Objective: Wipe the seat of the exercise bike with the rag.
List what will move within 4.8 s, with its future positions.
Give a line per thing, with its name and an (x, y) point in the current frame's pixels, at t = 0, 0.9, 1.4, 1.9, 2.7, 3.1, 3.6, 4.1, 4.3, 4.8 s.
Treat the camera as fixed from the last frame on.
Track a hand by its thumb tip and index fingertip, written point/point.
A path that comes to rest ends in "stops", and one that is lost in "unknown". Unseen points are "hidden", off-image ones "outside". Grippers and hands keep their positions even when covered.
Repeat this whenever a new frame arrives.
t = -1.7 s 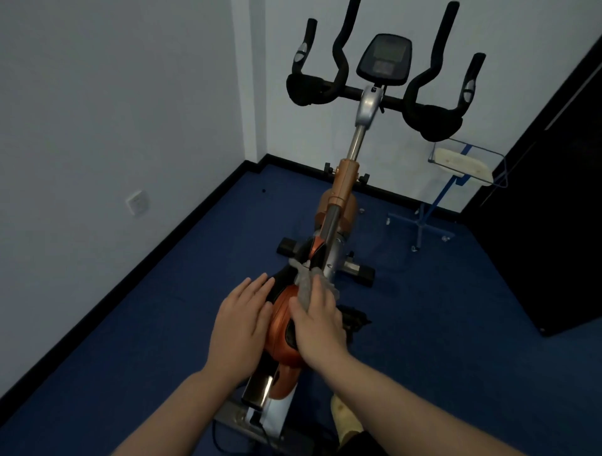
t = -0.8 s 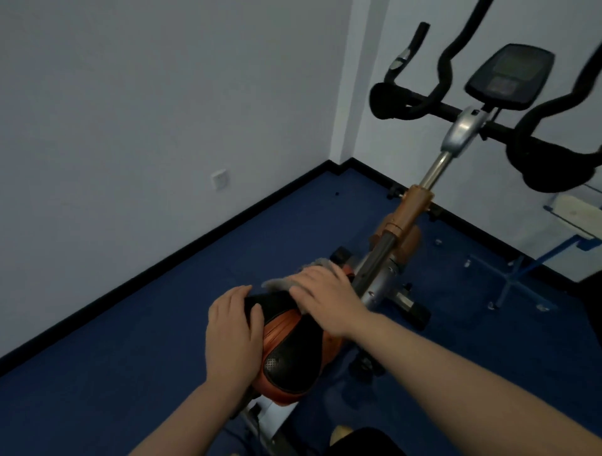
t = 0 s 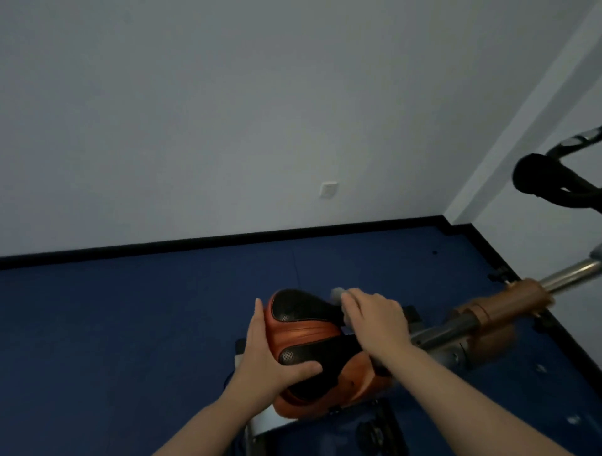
gray rag: (339, 297) (261, 289) (262, 297) (264, 301) (277, 294) (258, 300) (352, 304) (380, 292) (387, 301) (344, 326)
left hand: (323, 373)/(259, 295) (320, 376)/(294, 329) (321, 381)/(309, 351) (318, 380)/(305, 339) (322, 380)/(296, 329) (321, 377)/(267, 298) (322, 388)/(324, 287) (316, 296)/(326, 299) (316, 298)/(331, 297) (315, 291)/(330, 296)
right hand: (346, 293)/(341, 299) (248, 333)/(256, 341) (269, 277)/(259, 293) (272, 310)/(257, 306) (280, 315)/(269, 298) (262, 283)/(263, 298) (370, 298)/(355, 304) (384, 295)/(392, 289) (379, 307)/(401, 298) (322, 330)/(353, 322)

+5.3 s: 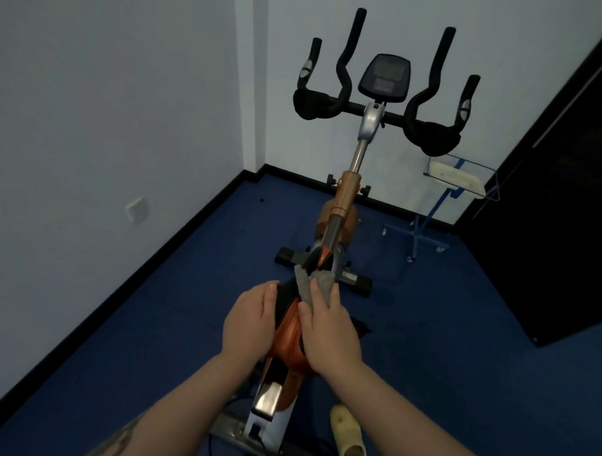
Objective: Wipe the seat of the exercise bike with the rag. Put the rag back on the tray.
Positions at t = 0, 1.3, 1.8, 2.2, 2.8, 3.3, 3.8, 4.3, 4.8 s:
gray rag: (315, 282) (280, 287) (306, 280) (393, 282) outside outside (585, 227) (591, 187) (563, 162)
left hand: (269, 284)/(279, 281) (246, 291)/(269, 285) (291, 261)/(294, 239) (386, 254)/(388, 250) (599, 293)/outside outside (579, 207)/(584, 208) (582, 180)/(595, 174) (559, 160)/(559, 158)
right hand: (301, 299)/(312, 274) (260, 317)/(252, 288) (307, 267)/(289, 263) (403, 240)/(376, 253) outside outside (600, 213)/(597, 230) (592, 179)/(580, 182) (571, 152)/(567, 153)

